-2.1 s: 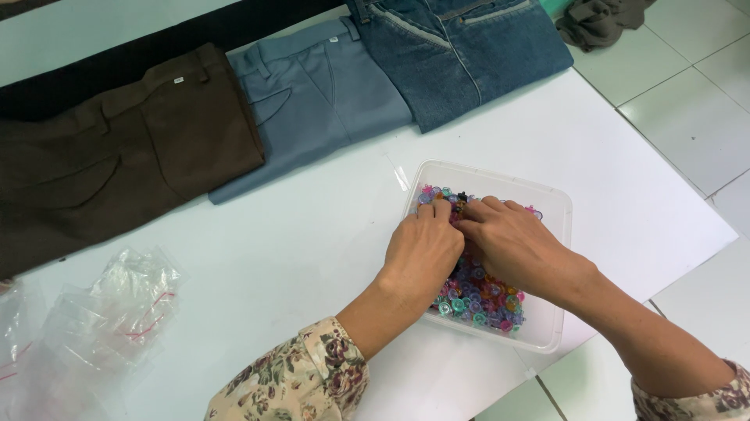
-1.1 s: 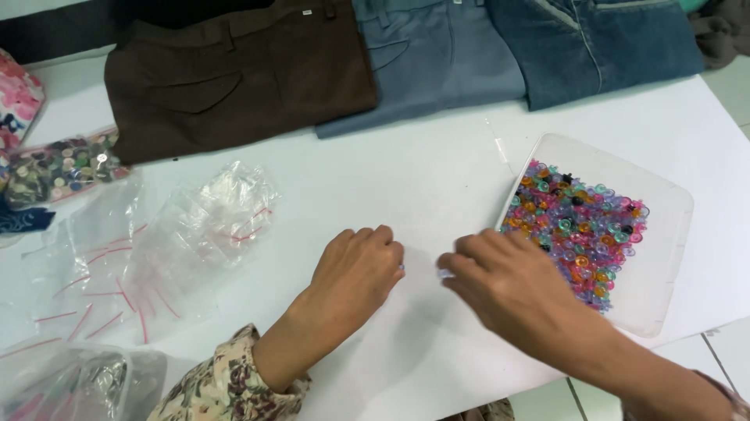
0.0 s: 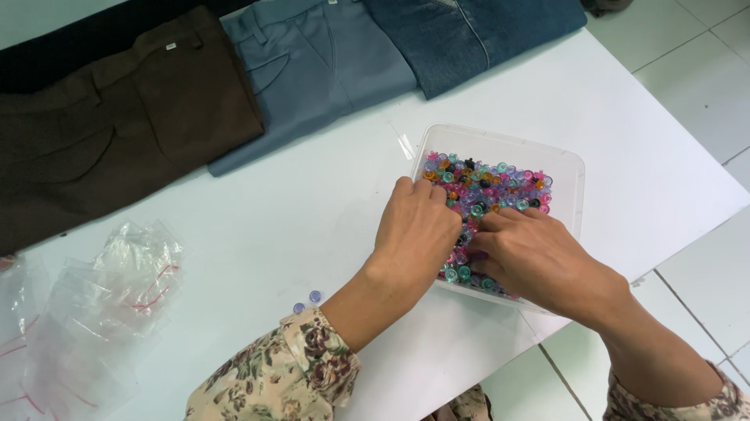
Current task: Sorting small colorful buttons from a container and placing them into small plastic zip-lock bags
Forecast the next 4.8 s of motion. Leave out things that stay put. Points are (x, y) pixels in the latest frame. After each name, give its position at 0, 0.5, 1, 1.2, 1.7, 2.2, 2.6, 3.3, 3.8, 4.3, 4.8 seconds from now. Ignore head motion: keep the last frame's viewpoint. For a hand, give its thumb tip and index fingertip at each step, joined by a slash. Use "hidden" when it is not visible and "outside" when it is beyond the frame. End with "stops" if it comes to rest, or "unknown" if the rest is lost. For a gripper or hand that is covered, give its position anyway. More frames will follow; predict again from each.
round purple button: hidden (406, 260) (287, 335) (288, 346) hidden hidden hidden hidden (304, 336) stops
left hand: (424, 234)/(431, 239) (403, 262)/(395, 255) (286, 342)/(283, 327) (287, 351)/(281, 338) (305, 337)/(299, 327) (365, 310)/(354, 292) (439, 225)/(444, 241) (389, 233)/(408, 250) (275, 295)/(274, 289) (285, 284)/(270, 285) (438, 242)/(448, 250)
right hand: (477, 263)/(483, 259) (492, 262)/(479, 252) (477, 264)/(468, 254) (468, 257)/(465, 233) (329, 319)/(326, 308) (426, 271)/(416, 254) (507, 236)/(483, 233) (467, 230)/(462, 213) (303, 291)/(297, 280) (318, 299)/(305, 279) (491, 250)/(474, 237)

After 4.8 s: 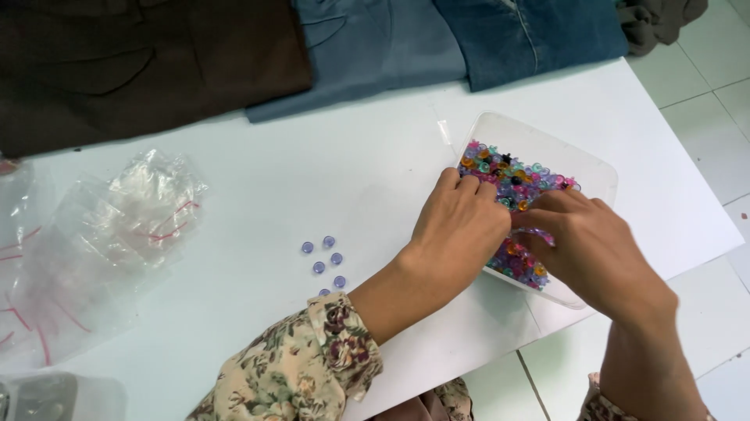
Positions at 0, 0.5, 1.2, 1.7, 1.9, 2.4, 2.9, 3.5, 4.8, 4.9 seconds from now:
left hand: (475, 226)/(483, 235) (485, 225)/(487, 229) (353, 269)/(376, 291) (303, 339)/(319, 338) (326, 328)/(324, 328) (495, 260)/(497, 269) (502, 220)/(504, 227) (510, 200)/(511, 216) (293, 230)/(295, 235) (290, 231)/(293, 239)
right hand: (523, 242)/(509, 227) (524, 244)/(515, 237) (492, 255)/(493, 244) (352, 316)/(346, 309) (360, 320)/(351, 308) (529, 239)/(529, 232) (540, 237)/(533, 230) (541, 225)/(534, 206) (329, 223)/(328, 219) (331, 223)/(329, 219)

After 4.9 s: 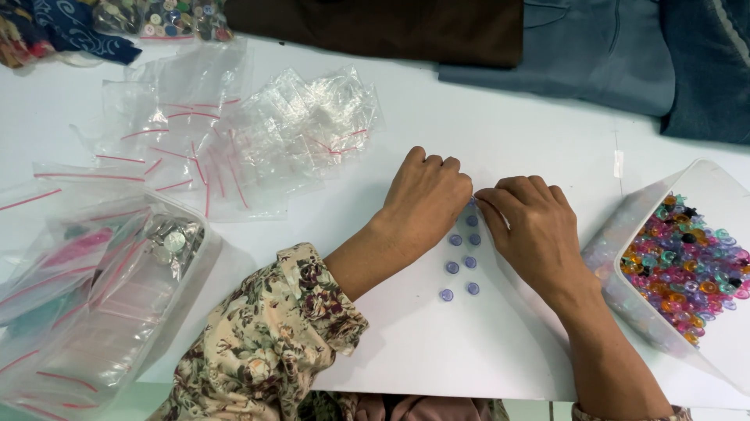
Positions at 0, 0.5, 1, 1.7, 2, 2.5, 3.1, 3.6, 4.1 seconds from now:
small clear zip-lock bag: hidden hidden hidden hidden (352, 124) (391, 136) (526, 157) (496, 201) (499, 213)
left hand: (443, 195)/(445, 202) (443, 196)/(445, 206) (445, 214)/(447, 225) (307, 115)/(320, 117) (320, 126)/(332, 126) (365, 93)/(396, 74) (529, 194)/(540, 144) (497, 198)/(478, 201) (482, 211)/(488, 205)
right hand: (486, 203)/(486, 198) (499, 204)/(501, 199) (501, 211)/(497, 203) (387, 134)/(376, 111) (363, 127)/(348, 105) (397, 149)/(397, 140) (551, 187)/(528, 178) (518, 225)/(525, 206) (514, 227)/(502, 226)

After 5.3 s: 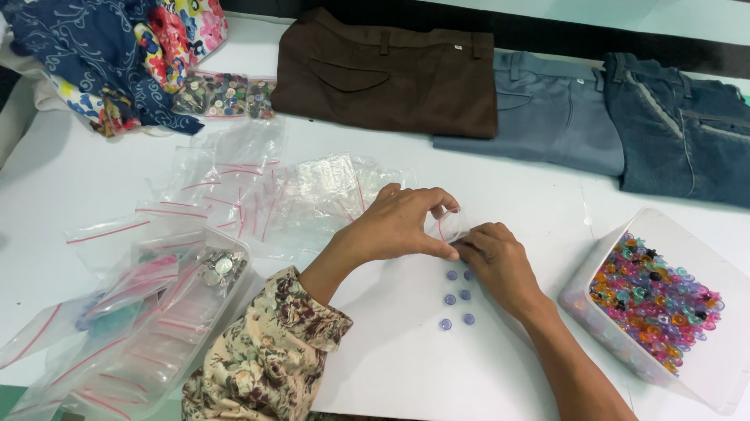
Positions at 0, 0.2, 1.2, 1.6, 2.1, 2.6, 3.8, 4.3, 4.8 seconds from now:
small clear zip-lock bag: (446, 228) (445, 230) (447, 213) (452, 225) (454, 250) (420, 219) (441, 248) (418, 218) (446, 261)
round purple button: (464, 295) (464, 295) (464, 295) (464, 295) (464, 295) (464, 295) (464, 295) (471, 279) (479, 262)
left hand: (453, 262)/(454, 212) (453, 263)/(454, 213) (454, 252)/(469, 187) (455, 263)/(462, 204) (456, 282)/(461, 229) (431, 248)/(425, 201) (455, 278)/(448, 237) (433, 247)/(428, 203) (458, 291)/(454, 248)
right hand: (461, 250)/(461, 243) (470, 243)/(469, 229) (460, 264)/(457, 245) (464, 262)/(459, 248) (481, 253)/(479, 233) (463, 277)/(459, 257) (481, 258)/(482, 243) (450, 305)/(440, 303) (479, 273)/(475, 255)

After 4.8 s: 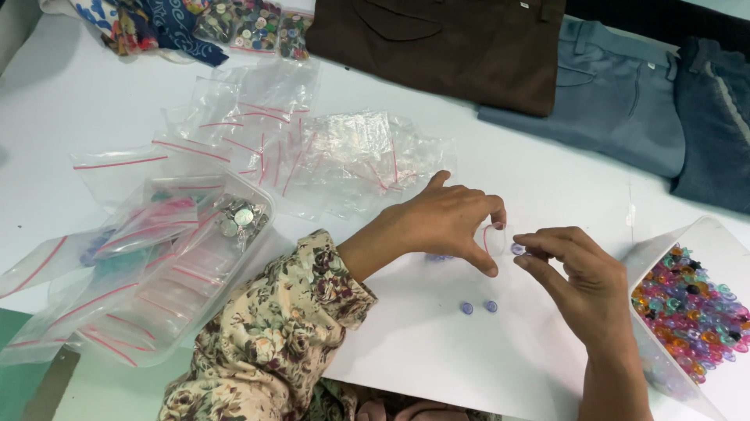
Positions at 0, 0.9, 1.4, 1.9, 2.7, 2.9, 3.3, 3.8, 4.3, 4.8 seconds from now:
small clear zip-lock bag: (484, 243) (468, 196) (493, 250) (500, 249) (520, 229) (543, 210) (540, 224) (535, 222) (537, 220) (549, 218)
round purple button: (491, 306) (518, 282) (537, 265) hidden hidden hidden hidden hidden hidden hidden
left hand: (495, 277)/(493, 231) (482, 229)/(479, 180) (501, 286)/(502, 239) (507, 276)/(520, 238) (510, 219)/(549, 197) (509, 248)/(508, 216) (497, 250)/(490, 241) (517, 225)/(508, 229) (515, 229)/(505, 236) (516, 242)/(509, 235)
right hand: (520, 261)/(520, 242) (460, 324)/(455, 325) (528, 274)/(535, 259) (560, 255)/(567, 243) (516, 250)/(512, 243) (534, 238)/(529, 234) (527, 240)/(531, 230) (515, 241)/(521, 232) (518, 238)/(520, 235) (526, 236)/(527, 232)

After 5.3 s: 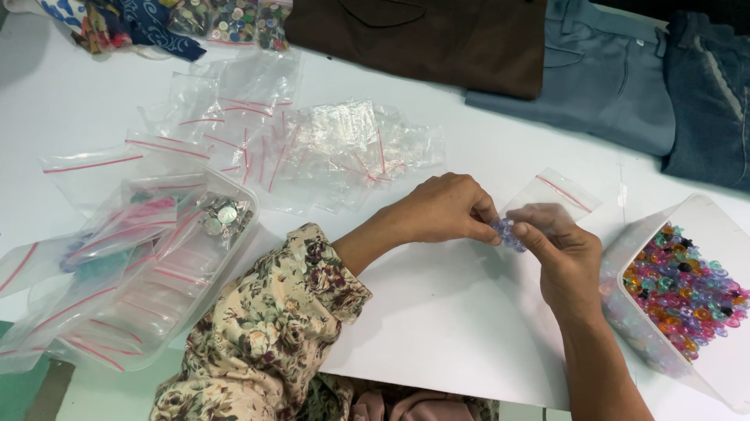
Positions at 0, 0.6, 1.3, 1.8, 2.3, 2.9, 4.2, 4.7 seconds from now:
small clear zip-lock bag: (540, 210) (529, 210) (526, 204) (535, 204) (498, 213) (505, 234) (493, 233) (487, 230)
left hand: (494, 241)/(493, 231) (502, 225)/(497, 216) (503, 214)/(495, 217) (514, 221)/(505, 218) (483, 234)/(476, 228) (487, 246)/(483, 245) (483, 234)/(477, 234) (479, 235)/(473, 237)
right hand: (512, 224)/(514, 217) (517, 220)/(519, 214) (517, 218)/(516, 227) (521, 220)/(519, 221) (501, 221)/(498, 233) (508, 235)/(505, 240) (499, 240)/(491, 232) (494, 237)/(488, 240)

